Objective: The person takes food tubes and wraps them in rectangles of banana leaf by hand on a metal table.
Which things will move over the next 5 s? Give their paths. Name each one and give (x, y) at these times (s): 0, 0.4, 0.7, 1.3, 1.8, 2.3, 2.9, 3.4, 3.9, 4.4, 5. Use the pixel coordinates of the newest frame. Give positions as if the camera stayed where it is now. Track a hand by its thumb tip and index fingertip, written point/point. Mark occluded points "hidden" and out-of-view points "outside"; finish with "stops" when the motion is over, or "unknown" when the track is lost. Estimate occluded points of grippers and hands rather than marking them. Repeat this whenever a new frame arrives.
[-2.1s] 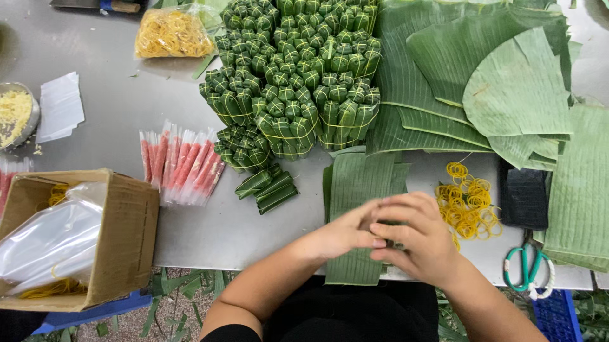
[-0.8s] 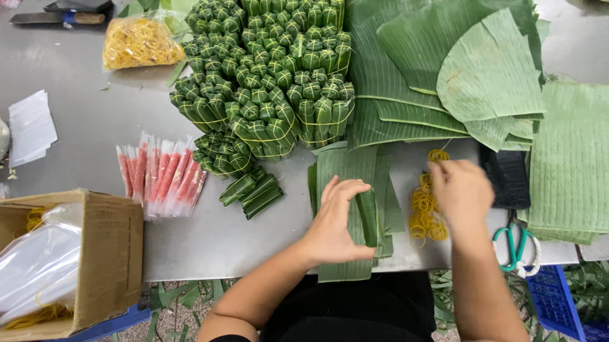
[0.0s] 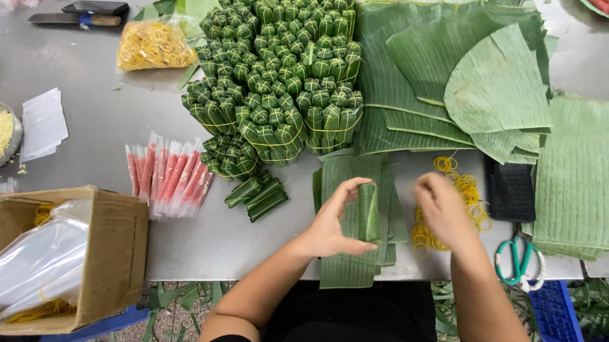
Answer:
rolled banana leaf parcel: (368, 212) (372, 228) (345, 192) (313, 175) (353, 199) (350, 244) (261, 189) (261, 191) stops
yellow rubber band: (419, 193) (387, 191) (352, 205) (346, 208) (367, 207) (355, 239) hidden hidden hidden hidden hidden
bunch of rounded banana leaf pieces: (496, 84) (496, 84) (496, 84) (496, 84) (496, 84) (496, 84) (493, 75) (509, 86) (366, 161) (359, 182) (339, 172)
left hand: (372, 250)/(370, 181) (364, 254)/(366, 184) (355, 229)/(340, 160) (338, 201)/(309, 153) (366, 232)/(342, 165) (334, 273)/(361, 208) (260, 217)/(264, 199) (264, 204)/(258, 198) (346, 203)/(349, 173) (330, 175)/(337, 170) (339, 174)/(344, 163)
right hand: (417, 188)/(422, 186) (390, 200)/(382, 202) (364, 239)/(365, 237) (398, 256)/(372, 242) (368, 229)/(351, 209) (374, 222)/(360, 219) (468, 124)/(495, 93) (488, 122)/(502, 114) (409, 186)/(405, 169) (390, 210)/(378, 198) (425, 148)/(431, 141)

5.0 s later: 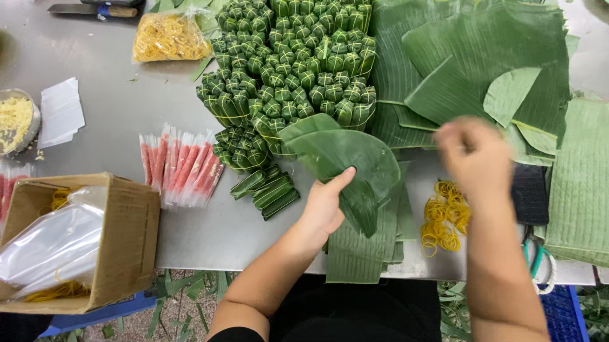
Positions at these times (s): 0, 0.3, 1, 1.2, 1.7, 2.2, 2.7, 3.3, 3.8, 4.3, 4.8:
bunch of rounded banana leaf pieces: (350, 169) (368, 186) (359, 174) (337, 163) (359, 236) (359, 229) (364, 188) (359, 194) (363, 190) (360, 193) (366, 198)
small pale banana leaf piece: (509, 94) (515, 86) (368, 184) (347, 167) hidden hidden hidden hidden hidden hidden hidden
pink food tube in plastic: hidden hidden hidden hidden hidden hidden hidden (181, 150) (351, 205) (357, 212) hidden
left hand: (349, 171)/(355, 160) (351, 197)/(365, 179) (365, 196)/(370, 190) (344, 176)/(351, 186) (355, 200)/(372, 202) (369, 242)/(370, 238) (219, 162)/(208, 153) (199, 144)/(188, 150) (334, 196)/(347, 196) (345, 207)/(339, 208) (363, 203)/(361, 196)
right hand: (438, 148)/(445, 141) (498, 117)/(499, 111) (393, 218)/(392, 204) (400, 246)/(403, 243) (381, 228)/(367, 210) (357, 224)/(378, 224) (366, 212)/(358, 199) (349, 230)/(346, 215) (374, 220)/(369, 224) (371, 218)/(378, 218) (373, 213)/(372, 201)

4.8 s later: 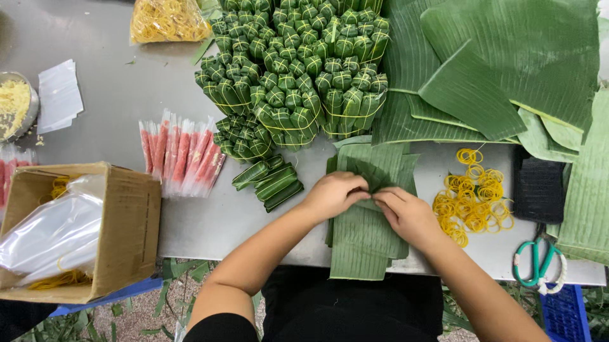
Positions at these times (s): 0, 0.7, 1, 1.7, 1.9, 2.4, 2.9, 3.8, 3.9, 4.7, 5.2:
bunch of rounded banana leaf pieces: (369, 195) (371, 192) (356, 223) (358, 233) (357, 232) hidden hidden hidden hidden hidden hidden
banana leaf rectangle wrapper: (362, 223) (362, 223) (364, 240) (366, 254) (363, 248) (366, 214) (365, 214) (359, 201) (360, 200) (353, 177) (360, 196)
left hand: (367, 199)/(364, 192) (361, 226)/(366, 217) (338, 275)/(369, 261) (338, 266)/(350, 261) (345, 243)/(346, 238) (362, 223)/(354, 213) (360, 222)/(357, 207) (353, 217)/(353, 205) (354, 221)/(354, 206) (349, 196)/(345, 177) (364, 195)/(368, 171)
right hand: (376, 210)/(376, 197) (372, 205)/(369, 189) (369, 227)/(366, 211) (377, 245)/(366, 224) (378, 254)/(367, 226) (375, 224)/(379, 208) (370, 244)/(369, 222) (366, 223)/(366, 208) (366, 220)/(367, 205) (370, 199)/(357, 180) (378, 198)/(378, 168)

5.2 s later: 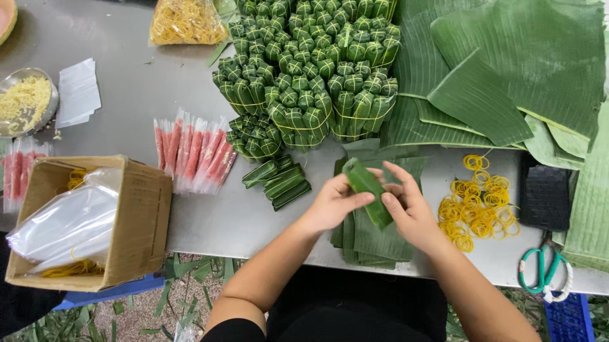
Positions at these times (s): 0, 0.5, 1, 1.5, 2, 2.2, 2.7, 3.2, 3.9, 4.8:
banana leaf rectangle wrapper: (367, 193) (379, 212) (389, 201) (387, 235) (384, 236) (388, 224) (399, 237) (383, 217) (374, 225) (367, 196)
yellow rubber band: hidden hidden hidden hidden hidden hidden hidden (461, 194) (400, 199) (363, 198)
left hand: (370, 195)/(374, 172) (381, 212)/(390, 197) (388, 232)/(384, 176) (377, 239)/(395, 208) (382, 235)/(400, 223) (380, 260)/(387, 194) (385, 268)/(398, 203) (384, 254)/(380, 184) (368, 254)/(382, 190) (363, 224)/(365, 170)
right hand: (384, 199)/(384, 170) (382, 248)/(383, 198) (391, 231)/(391, 189) (383, 245)/(375, 228) (368, 242)/(373, 218) (402, 215)/(397, 197) (413, 210)/(404, 205) (459, 197)/(470, 197) (415, 192)/(412, 203) (371, 233)/(375, 231)

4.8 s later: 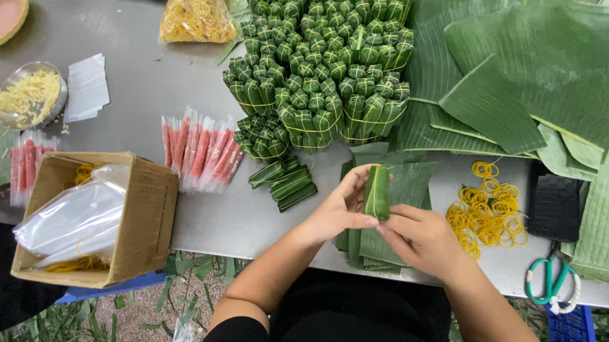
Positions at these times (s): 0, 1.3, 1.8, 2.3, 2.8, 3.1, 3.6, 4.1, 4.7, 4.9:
banana leaf rectangle wrapper: (378, 193) (379, 190) (286, 177) (286, 169) stops
yellow rubber band: (374, 195) (389, 208) hidden hidden hidden hidden hidden hidden hidden hidden
dark triangular banana leaf piece: (490, 105) (490, 105) (490, 105) (469, 93) (416, 127) (399, 134) (381, 145) (381, 98) (281, 120) (281, 123)
large dark banana leaf sheet: (533, 65) (533, 65) (533, 65) (533, 65) (544, 56) (588, 45) (507, 45) (526, 79) (351, 124) (324, 104)
left hand: (374, 221)/(376, 167) (383, 230)/(385, 155) (282, 208)/(296, 165) (365, 184)/(373, 160) (404, 122)/(408, 113) (394, 146)/(409, 141) (381, 154)/(397, 146) (407, 124)/(407, 114) (307, 124)/(309, 112) (306, 118)/(301, 114)
right hand: (382, 231)/(385, 228) (396, 186)/(376, 163) (429, 152)/(436, 139) (470, 134)/(469, 122) (501, 89)/(521, 83) (595, 83)/(584, 90) (545, 90)/(544, 87) (587, 136)/(589, 106) (509, 196)/(492, 226) (502, 228)/(479, 247)

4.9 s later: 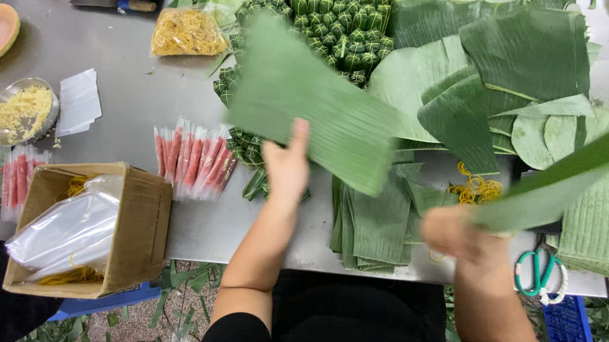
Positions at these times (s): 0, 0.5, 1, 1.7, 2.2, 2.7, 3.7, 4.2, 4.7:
dark triangular banana leaf piece: (272, 129) (273, 137) (307, 159) (337, 167) (370, 179) (367, 179) (365, 175) (356, 153) (302, 145)
large dark banana leaf sheet: (309, 109) (322, 133) (360, 161) (400, 219) stops
bunch of pale banana leaf scraps: (547, 131) (547, 131) (547, 131) (547, 131) (547, 131) (547, 131) (451, 140) (384, 180) (339, 171)
large pale rounded banana leaf piece: (404, 84) (404, 84) (404, 84) (404, 84) (404, 84) (404, 84) (425, 89) (414, 105) (480, 69)
dark tapered banana leaf scraps: (460, 116) (460, 116) (460, 116) (460, 116) (460, 116) (460, 116) (422, 133) (389, 132) (325, 128)
left hand: (296, 125)/(292, 122) (325, 155)/(319, 140) (342, 176)/(343, 165) (335, 188)/(341, 177) (375, 202)/(388, 202) (373, 191)/(390, 196) (379, 193)/(395, 179) (374, 171)/(381, 163) (327, 162)/(326, 151)
right hand: (484, 222)/(465, 242) (435, 211)/(433, 226) (486, 230)/(476, 219) (419, 208)/(420, 195) (424, 201)/(429, 194) (424, 200)/(426, 197) (453, 181)/(448, 165) (414, 170)/(447, 135) (531, 89)/(534, 77)

